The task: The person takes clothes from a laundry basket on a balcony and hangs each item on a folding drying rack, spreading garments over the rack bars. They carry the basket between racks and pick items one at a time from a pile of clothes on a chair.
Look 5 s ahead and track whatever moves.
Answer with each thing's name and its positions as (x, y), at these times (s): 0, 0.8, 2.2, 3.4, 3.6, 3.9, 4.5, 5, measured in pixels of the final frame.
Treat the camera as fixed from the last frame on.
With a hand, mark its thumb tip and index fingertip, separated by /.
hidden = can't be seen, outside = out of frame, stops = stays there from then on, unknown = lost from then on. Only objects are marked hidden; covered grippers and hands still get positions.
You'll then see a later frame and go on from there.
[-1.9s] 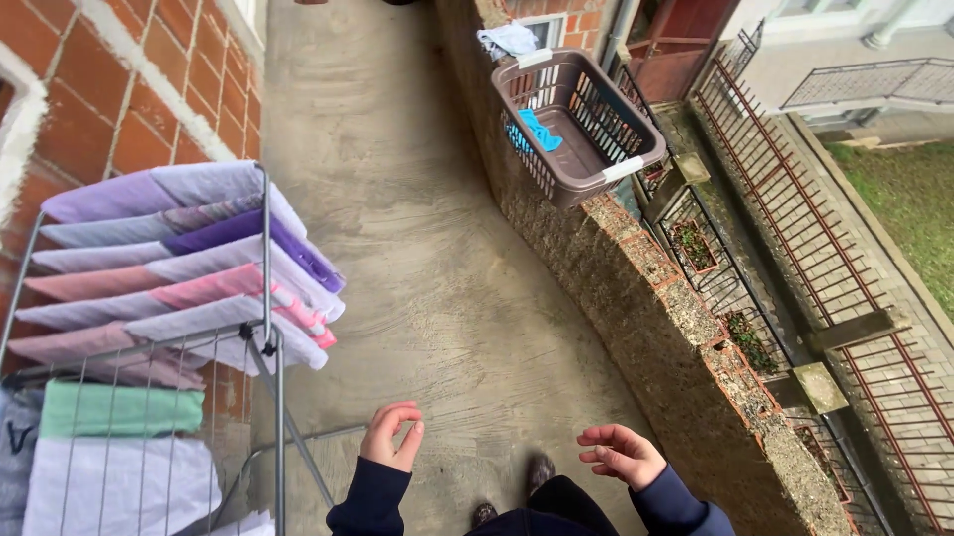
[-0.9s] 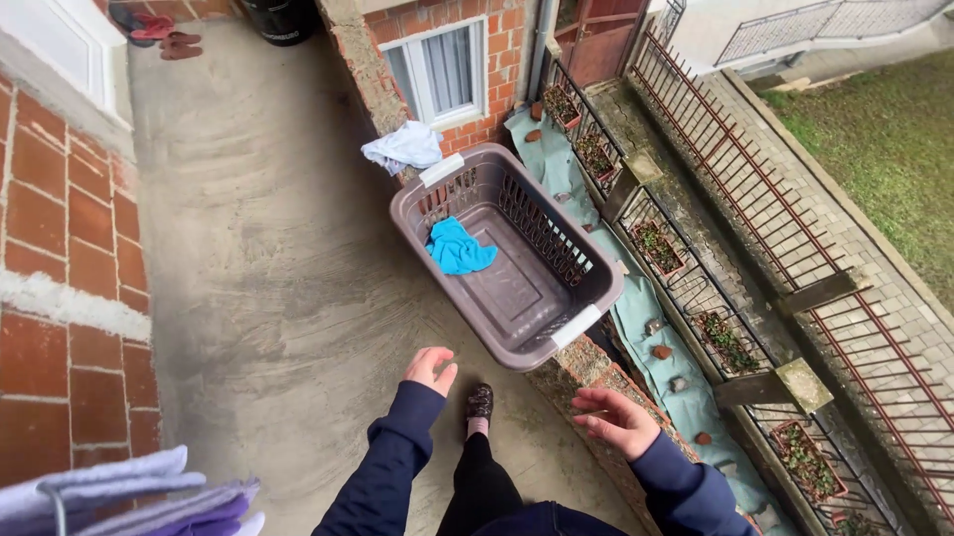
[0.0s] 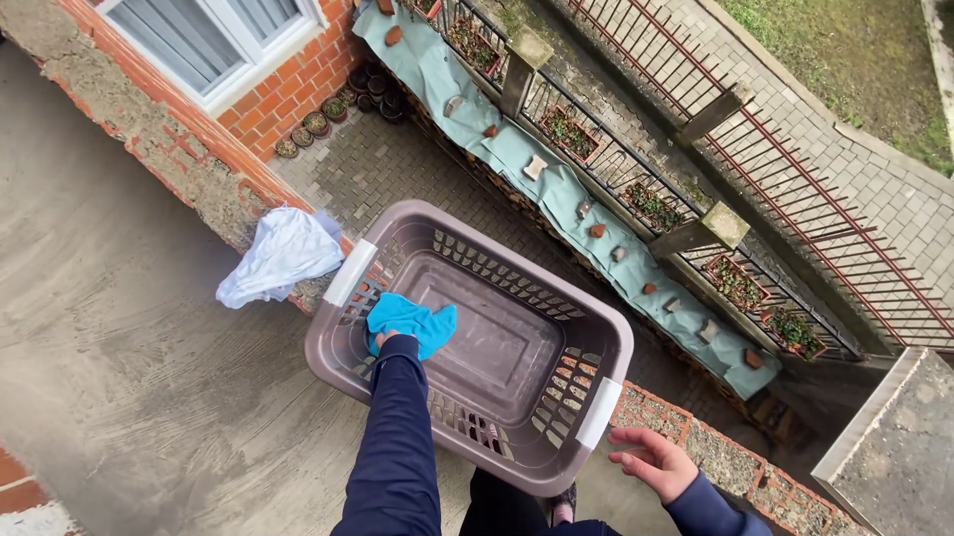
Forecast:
brown plastic laundry basket: (470, 347) (470, 347) (638, 389) outside outside outside outside outside
small turquoise cloth: (413, 323) (580, 434) outside outside outside outside outside outside
left hand: (455, 309)/(410, 297) (568, 478)/(562, 477) (581, 431)/(528, 401) outside outside outside outside outside
right hand: (622, 459)/(613, 435) (593, 435)/(578, 414) outside outside outside outside outside outside

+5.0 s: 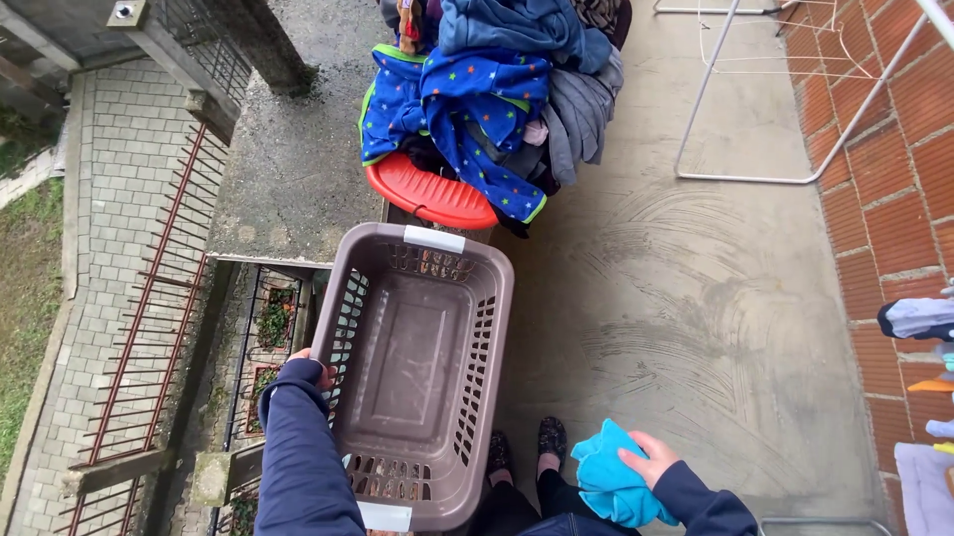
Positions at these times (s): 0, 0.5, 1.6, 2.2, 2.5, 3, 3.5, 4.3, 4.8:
brown plastic laundry basket: (408, 375) (408, 367) (460, 266) stops
small turquoise cloth: (617, 475) (610, 472) (835, 409) outside (929, 402) outside outside outside outside
left hand: (321, 385)/(329, 363) (333, 356)/(313, 343) (809, 413)/(839, 397) outside (800, 338)/(795, 334) (874, 302)/(859, 297) outside outside outside
right hand: (619, 446)/(618, 438) (618, 444)/(616, 436) (807, 453)/(807, 441) outside outside outside outside outside outside

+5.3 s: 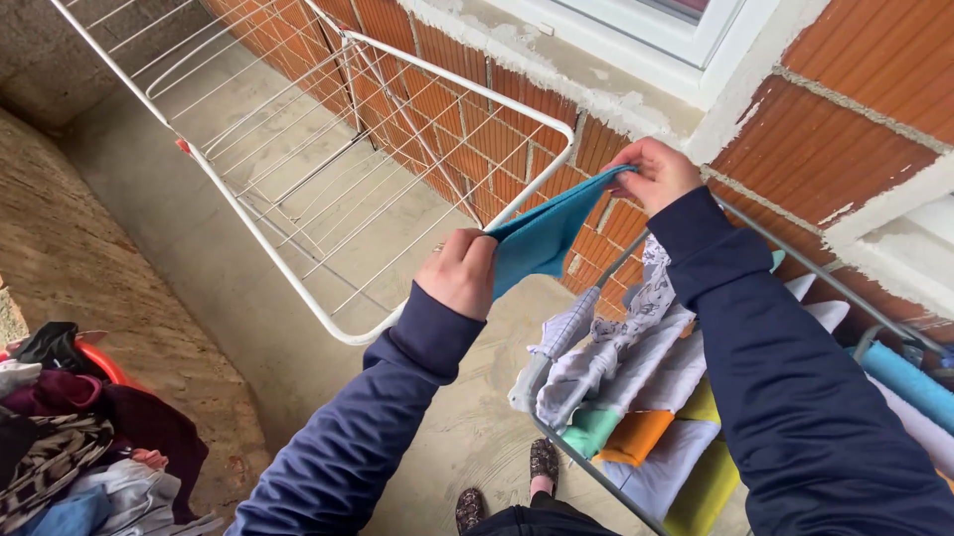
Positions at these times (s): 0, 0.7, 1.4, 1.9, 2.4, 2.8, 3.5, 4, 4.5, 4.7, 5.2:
small turquoise cloth: (546, 234) (643, 275) (639, 264) stops
black-and-white patterned garment: (57, 459) (57, 459) (57, 459) (57, 459) (57, 459) (57, 459) outside outside outside outside outside
left hand: (492, 252)/(489, 255) (654, 334)/(649, 317) (619, 379)/(613, 353) (370, 496)/(380, 481) outside outside outside outside outside outside outside
right hand: (620, 178)/(613, 167) (692, 253)/(687, 247) (653, 264)/(668, 270) (543, 318)/(540, 303) (255, 454)/(245, 440) (55, 455)/(49, 450) outside outside outside outside (70, 531)/(60, 529)

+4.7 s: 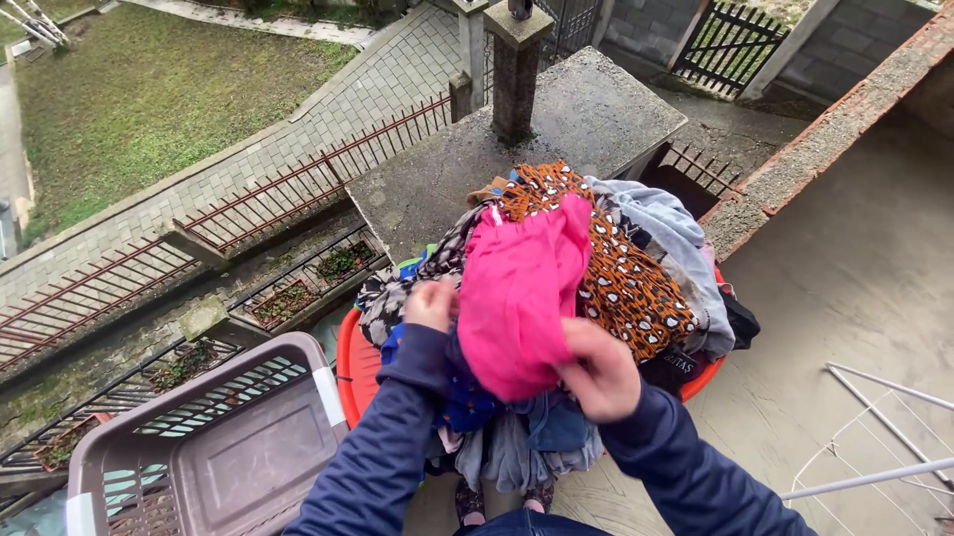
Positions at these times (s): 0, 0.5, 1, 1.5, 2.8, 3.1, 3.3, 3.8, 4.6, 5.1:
black-and-white patterned garment: (410, 280) (469, 270) stops
pink pants with white stripe: (520, 298) (540, 421) outside outside outside outside outside outside outside outside
left hand: (441, 279)/(439, 288) (499, 430)/(509, 397) outside outside outside outside (635, 530)/(638, 531) outside outside outside
right hand: (548, 361)/(549, 348) (569, 493)/(567, 464) outside outside outside outside outside outside outside outside

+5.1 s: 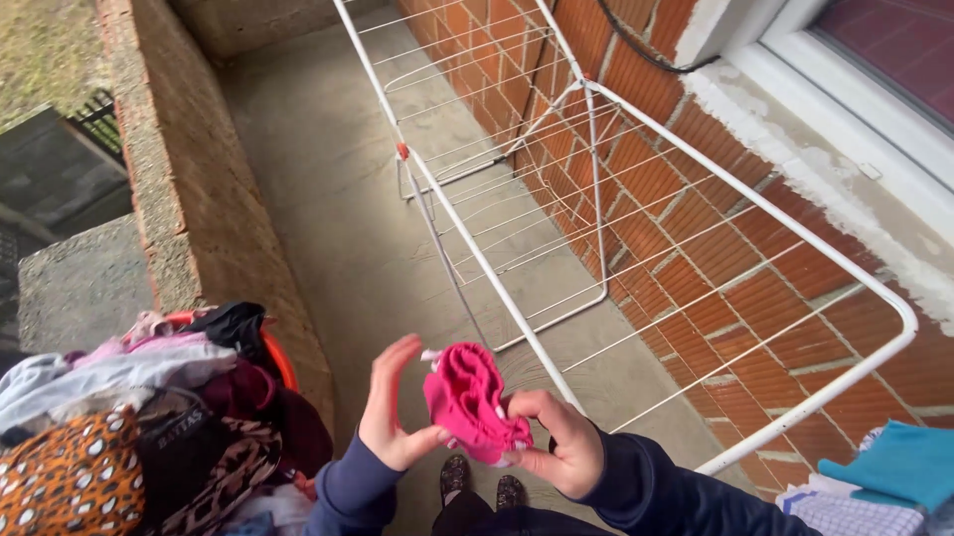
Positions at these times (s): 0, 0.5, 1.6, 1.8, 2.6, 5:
pink pants with white stripe: (477, 402) (530, 391) (553, 447) (579, 446) (644, 459) (661, 208)
white folding drying rack: (544, 194) (544, 194) (544, 194) (544, 194) (523, 147) (490, 111)
left hand: (446, 434)/(429, 357) (484, 353)/(492, 339) (513, 425)/(525, 390) (504, 433)/(488, 441) (530, 297)/(521, 308) (512, 229)/(531, 237)
right hand: (504, 450)/(508, 419) (578, 443)/(593, 414) (615, 496)/(633, 461) (649, 484)/(664, 461) (709, 470)/(713, 460) unknown

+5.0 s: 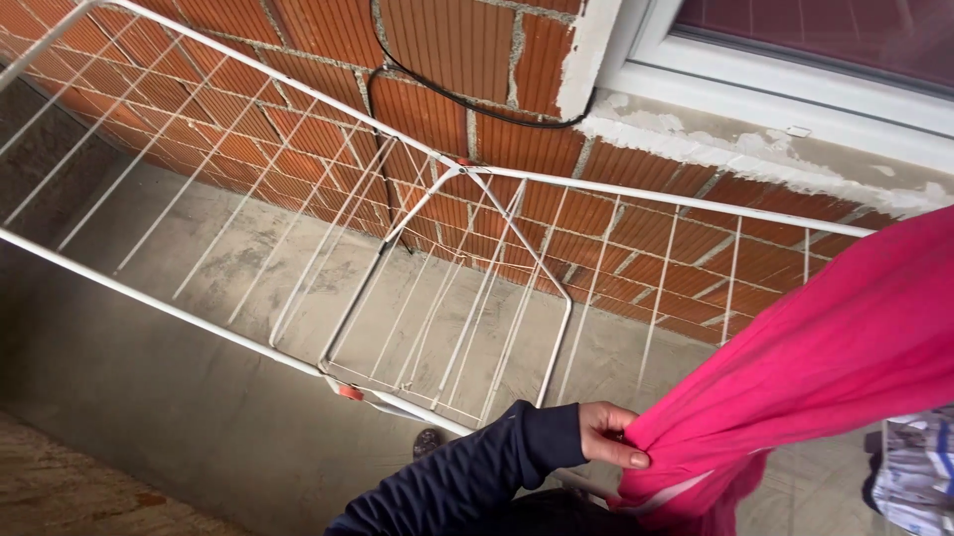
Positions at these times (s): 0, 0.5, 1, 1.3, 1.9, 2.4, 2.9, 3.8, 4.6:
pink pants with white stripe: (797, 365) (572, 336) (452, 302) (333, 274) (368, 222) (401, 223) (373, 211) (401, 170) (366, 120)
left hand: (641, 474)/(662, 462) (397, 422)/(429, 408) (187, 349)/(237, 302) (218, 303)/(235, 259) (382, 195)/(383, 183) (345, 171)/(350, 149) (345, 175)/(362, 156) (358, 128)/(364, 127) (301, 88)/(303, 69)

